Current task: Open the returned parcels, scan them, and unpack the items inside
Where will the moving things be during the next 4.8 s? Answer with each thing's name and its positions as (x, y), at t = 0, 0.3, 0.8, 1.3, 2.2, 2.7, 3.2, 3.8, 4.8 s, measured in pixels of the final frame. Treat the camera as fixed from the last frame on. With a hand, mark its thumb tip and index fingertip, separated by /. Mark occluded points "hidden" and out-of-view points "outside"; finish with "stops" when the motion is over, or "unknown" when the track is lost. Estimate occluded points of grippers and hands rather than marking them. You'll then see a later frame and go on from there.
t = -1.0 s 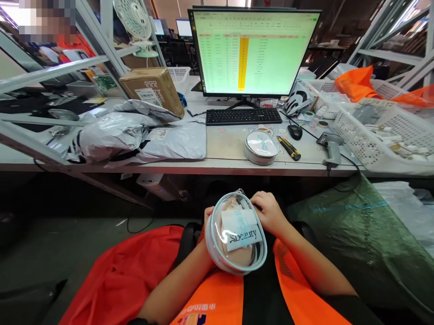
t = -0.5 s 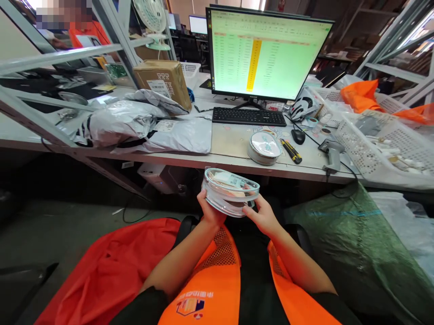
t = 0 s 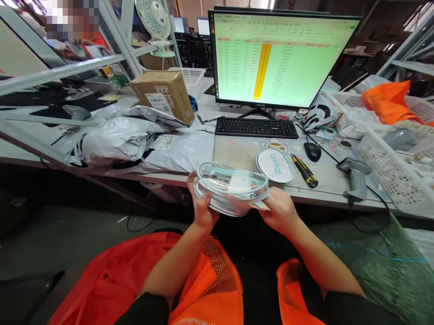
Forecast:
clear oval zip pouch with blue trim: (232, 189) (244, 165) (222, 152) (231, 149) (231, 149) (235, 153) (242, 170) (245, 185) (234, 230)
beige adhesive bra cups: (231, 189) (253, 165) (282, 158) (268, 178) (269, 188) (298, 185) (280, 178) (239, 183) (232, 232)
left hand: (208, 192)/(197, 172) (221, 163)/(227, 155) (210, 157)/(201, 149) (236, 185)/(243, 173) (256, 182)/(266, 173) (231, 167)/(227, 150) (228, 192)/(231, 162) (230, 215)/(212, 171) (231, 209)/(244, 203)
right hand: (256, 200)/(247, 192) (267, 169)/(253, 163) (294, 168)/(286, 158) (277, 189)/(270, 191) (280, 205)/(285, 186) (306, 191)/(310, 183) (285, 180)/(290, 171) (256, 183)/(257, 171) (239, 216)/(245, 218)

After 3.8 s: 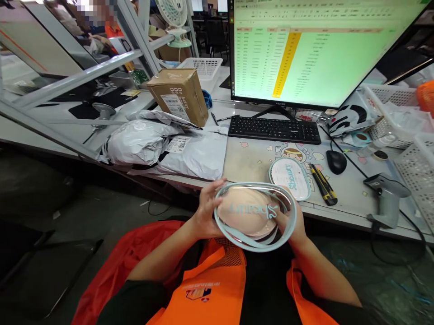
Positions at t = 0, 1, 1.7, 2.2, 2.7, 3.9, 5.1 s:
clear oval zip pouch with blue trim: (255, 216) (237, 257) (256, 249) (251, 262) (226, 210) (243, 166) (243, 166)
beige adhesive bra cups: (248, 213) (234, 260) (254, 252) (251, 264) (226, 208) (244, 165) (244, 165)
oval zip pouch with white Sbeauty backing: (290, 180) (290, 180) (290, 180) (290, 180) (290, 180) (299, 209) (285, 209)
left hand: (238, 235)/(221, 197) (239, 230)/(252, 220) (233, 237)/(239, 221) (243, 239)/(254, 223) (216, 194)/(217, 188) (282, 213)/(297, 191) (275, 220)/(269, 186)
right hand: (267, 204)/(270, 189) (246, 232)/(253, 234) (267, 210)/(267, 215) (279, 235)/(279, 238) (287, 229)/(282, 222) (331, 228)/(333, 219) (319, 210)/(318, 221)

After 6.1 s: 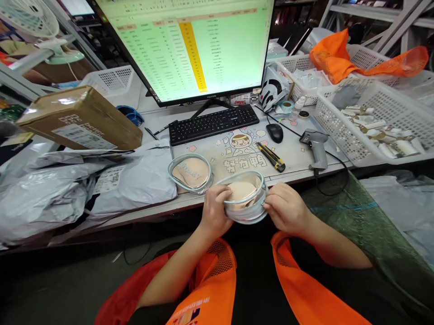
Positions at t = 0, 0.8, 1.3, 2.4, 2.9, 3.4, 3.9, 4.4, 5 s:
oval zip pouch with white Sbeauty backing: (243, 197) (249, 252) (245, 244) (241, 255) (243, 251) (232, 240) (231, 243) (235, 257) (252, 259)
left hand: (234, 204)/(234, 189) (229, 226)/(243, 206) (236, 231)/(245, 212) (244, 248)/(254, 221) (240, 237)/(248, 220) (217, 222)/(222, 210) (224, 229)/(227, 207) (228, 239)/(243, 223) (257, 280)/(265, 257)
right hand: (263, 210)/(266, 218) (291, 224)/(282, 222) (258, 213)/(252, 213) (241, 243)/(243, 241) (249, 232)/(236, 233) (257, 240)/(256, 225) (255, 225)/(260, 229) (264, 240)/(270, 244) (261, 265)/(270, 275)

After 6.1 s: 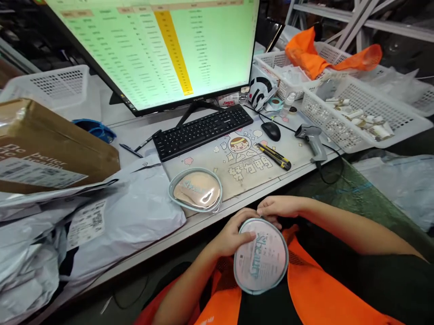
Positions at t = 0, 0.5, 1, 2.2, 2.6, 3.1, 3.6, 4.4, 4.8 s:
oval zip pouch with white Sbeauty backing: (261, 256) (220, 269) (187, 216) (232, 163) stops
left hand: (256, 234)/(259, 218) (202, 259)/(204, 246) (166, 209)/(151, 203) (184, 143)/(177, 137) (186, 148)/(178, 141) (188, 151)/(178, 142) stops
right hand: (254, 213)/(266, 217) (242, 253)/(254, 251) (272, 142)/(271, 146) (263, 133)/(262, 126) (264, 131)/(264, 124) stops

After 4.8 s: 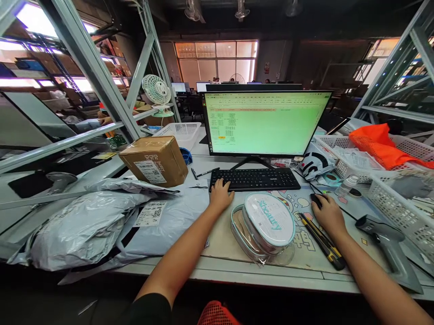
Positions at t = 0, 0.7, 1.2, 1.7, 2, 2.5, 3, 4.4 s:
black computer mouse: (317, 201) (318, 202) (318, 202) (321, 202) (322, 201) (324, 202) (327, 205) (327, 205)
right hand: (314, 201)/(316, 194) (315, 203)/(316, 196) (316, 203)/(317, 195) (317, 202)/(318, 195) (319, 203)/(319, 195) (320, 202)/(323, 194) (284, 184)/(286, 180) (273, 187)/(273, 180)

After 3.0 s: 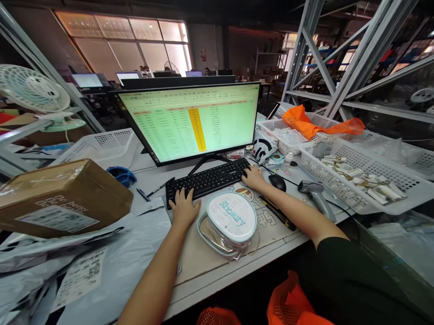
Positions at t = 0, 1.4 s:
right hand: (243, 176)/(244, 171) (234, 182)/(232, 175)

